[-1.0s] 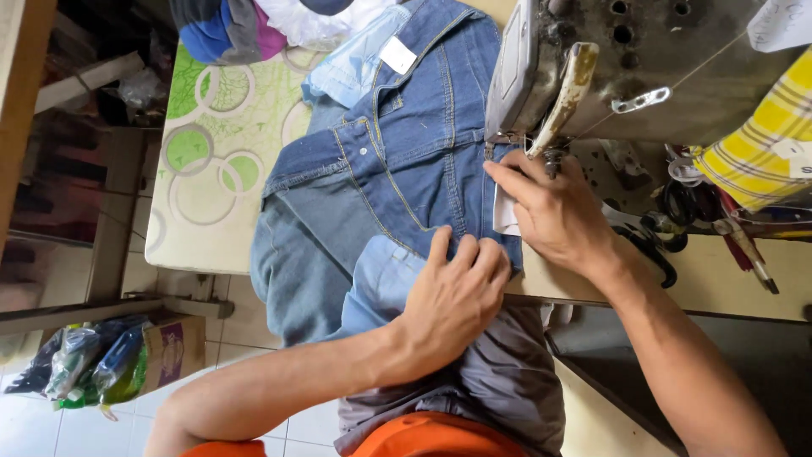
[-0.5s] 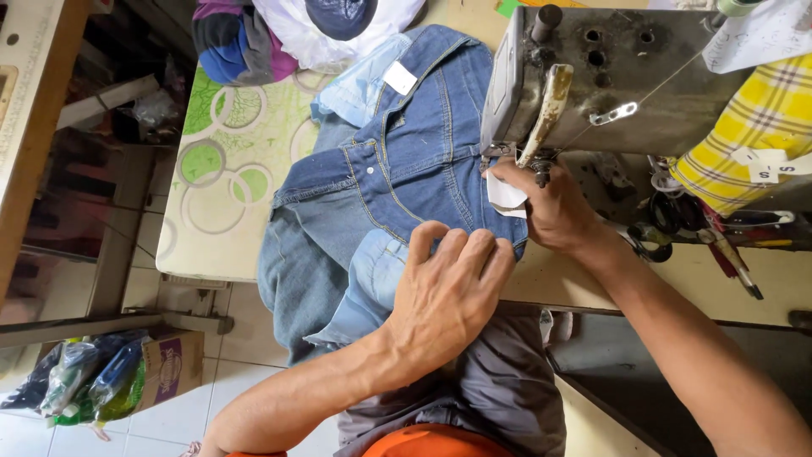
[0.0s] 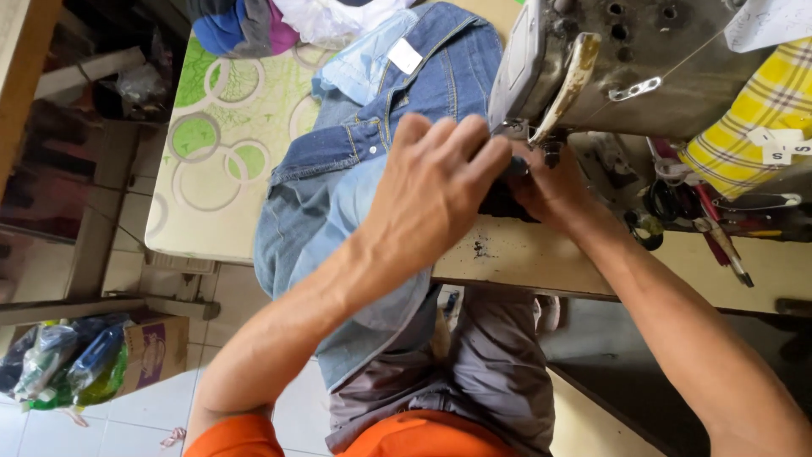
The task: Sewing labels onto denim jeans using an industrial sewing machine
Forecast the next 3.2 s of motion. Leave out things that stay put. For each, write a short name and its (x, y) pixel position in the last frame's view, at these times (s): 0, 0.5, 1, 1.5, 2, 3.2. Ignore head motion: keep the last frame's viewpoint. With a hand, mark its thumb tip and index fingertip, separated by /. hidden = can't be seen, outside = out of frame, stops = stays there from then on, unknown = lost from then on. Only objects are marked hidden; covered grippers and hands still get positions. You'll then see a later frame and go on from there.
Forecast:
blue denim jeans: (374, 178) (368, 191) (384, 190) (398, 189) (405, 181) (401, 181)
white fabric label: (512, 161) (512, 150) (516, 159) (502, 180) (506, 181) (503, 194)
left hand: (481, 152)/(497, 156) (431, 148)/(458, 129) (492, 224)/(488, 221) (464, 172)/(480, 166) (462, 165)/(496, 160) (455, 189)/(490, 165)
right hand: (510, 163)/(502, 168) (513, 156)/(514, 176) (504, 206)/(508, 192) (501, 213)/(516, 193) (491, 202)/(505, 193) (497, 210)/(506, 163)

